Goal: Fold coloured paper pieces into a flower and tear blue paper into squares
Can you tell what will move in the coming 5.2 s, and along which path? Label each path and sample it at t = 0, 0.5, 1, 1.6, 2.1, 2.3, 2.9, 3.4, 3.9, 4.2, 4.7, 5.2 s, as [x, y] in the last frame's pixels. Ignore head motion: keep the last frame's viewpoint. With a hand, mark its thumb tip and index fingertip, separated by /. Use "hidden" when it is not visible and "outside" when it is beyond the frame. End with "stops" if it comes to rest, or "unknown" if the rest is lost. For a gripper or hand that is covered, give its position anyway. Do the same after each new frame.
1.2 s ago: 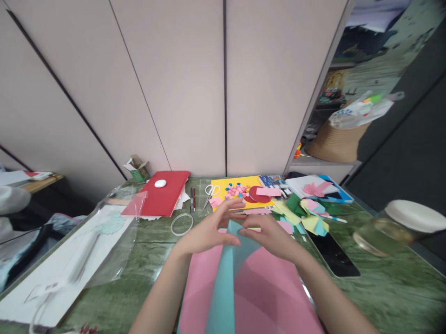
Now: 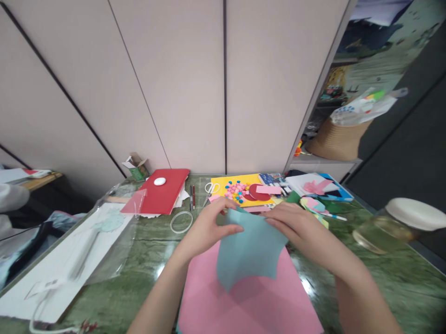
light blue paper sheet: [245, 249] [244, 261] [244, 266] [247, 271] [250, 277] [252, 278] [240, 255] [239, 257] [251, 254] [259, 248] [274, 248] [256, 280]
left hand: [242, 228]/[238, 215] [252, 244]/[250, 244] [250, 238]/[249, 242] [250, 239]/[251, 243] [252, 240]/[252, 244] [252, 240]/[253, 244] [225, 218]/[223, 225] [222, 215]/[218, 222] [210, 220]/[207, 223] [219, 217]/[220, 195] [229, 218]/[238, 200] [222, 238]/[222, 227]
right hand: [270, 221]/[261, 220] [266, 242]/[255, 240] [267, 241]/[255, 244] [267, 241]/[257, 243] [266, 242]/[257, 241] [265, 242]/[256, 242] [281, 217]/[278, 217] [284, 217]/[279, 218] [296, 206]/[296, 210] [293, 207]/[293, 209] [305, 211]/[304, 211] [281, 215]/[278, 219]

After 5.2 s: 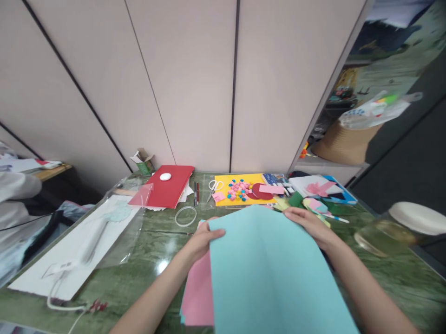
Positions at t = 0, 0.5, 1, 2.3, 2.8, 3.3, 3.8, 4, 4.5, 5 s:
light blue paper sheet: [258, 274] [244, 292] [245, 296] [238, 286] [238, 287] [231, 271] [233, 279] [233, 281] [231, 276] [221, 249]
light blue paper piece: hidden hidden hidden hidden hidden hidden hidden hidden [273, 254] [266, 244]
left hand: [227, 232]/[226, 223] [242, 254]/[245, 236] unknown
right hand: [285, 214]/[281, 218] [280, 234]/[279, 233] [284, 237]/[280, 234] [285, 234]/[283, 224] [287, 234]/[286, 226] [283, 233]/[282, 226] [279, 236]/[280, 226] [281, 233]/[282, 225] [283, 237]/[289, 242] [284, 235]/[287, 241]

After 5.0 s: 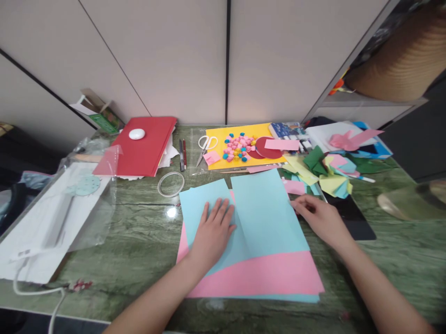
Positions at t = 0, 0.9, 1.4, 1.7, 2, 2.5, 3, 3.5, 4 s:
light blue paper sheet: [215, 223] [214, 222] [214, 222] [213, 213] [213, 212] [213, 211] [214, 212] [218, 213] [223, 214]
light blue paper piece: [268, 212] [269, 210] [272, 208] [272, 206] [274, 205] [276, 204] [280, 203] [283, 203] [298, 169]
right hand: [294, 205]/[296, 209] [291, 209]/[302, 215] [293, 208]/[306, 216] [293, 215]/[312, 222] [295, 215]/[315, 222] unknown

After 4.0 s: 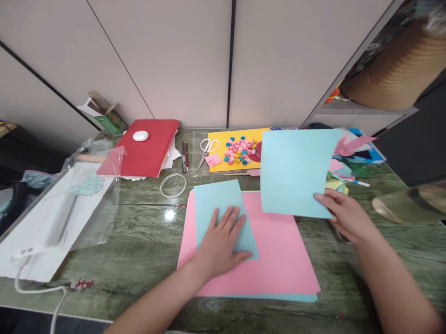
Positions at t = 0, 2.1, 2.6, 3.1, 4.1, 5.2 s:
light blue paper sheet: [224, 215] [234, 231] [234, 231] [234, 229] [241, 227] [243, 226]
light blue paper piece: [297, 173] [279, 161] stops

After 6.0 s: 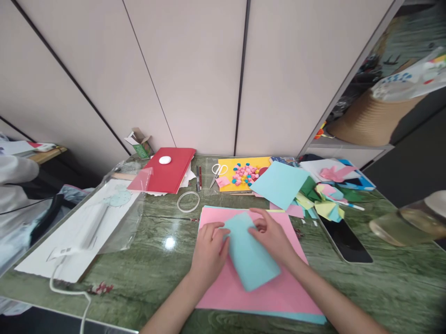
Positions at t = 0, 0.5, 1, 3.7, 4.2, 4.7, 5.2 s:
light blue paper sheet: [251, 250] [263, 223] [266, 268] [267, 274] [269, 279] [271, 280] [273, 284]
left hand: [226, 240]/[232, 236] [252, 225]/[257, 219] [253, 243]/[253, 236] stops
right hand: [252, 229]/[250, 212] [269, 246]/[268, 219] [267, 244]/[266, 237] [278, 234]/[281, 241] [285, 231]/[288, 241] [287, 229]/[288, 236] [286, 227]/[287, 238]

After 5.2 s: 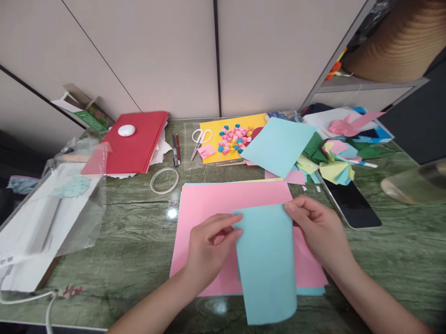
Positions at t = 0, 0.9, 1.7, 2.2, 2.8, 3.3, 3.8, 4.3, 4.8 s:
light blue paper sheet: [267, 263] [266, 258] [267, 260] [266, 252] [264, 242] [262, 237] [260, 232] [257, 225] [254, 220]
left hand: [239, 231]/[244, 219] [239, 235]/[244, 222] [239, 235]/[244, 221] [240, 233]/[239, 208] [240, 234]/[237, 200] [239, 231]/[233, 198] [236, 227]/[229, 196] [233, 224]/[223, 192] [230, 219]/[218, 190]
right hand: [286, 206]/[288, 218] [288, 209]/[295, 221] [286, 207]/[293, 220] [279, 207]/[284, 218] [279, 206]/[281, 215] [277, 207]/[283, 217] [277, 209]/[282, 219] [276, 210]/[280, 219] [273, 211]/[276, 218]

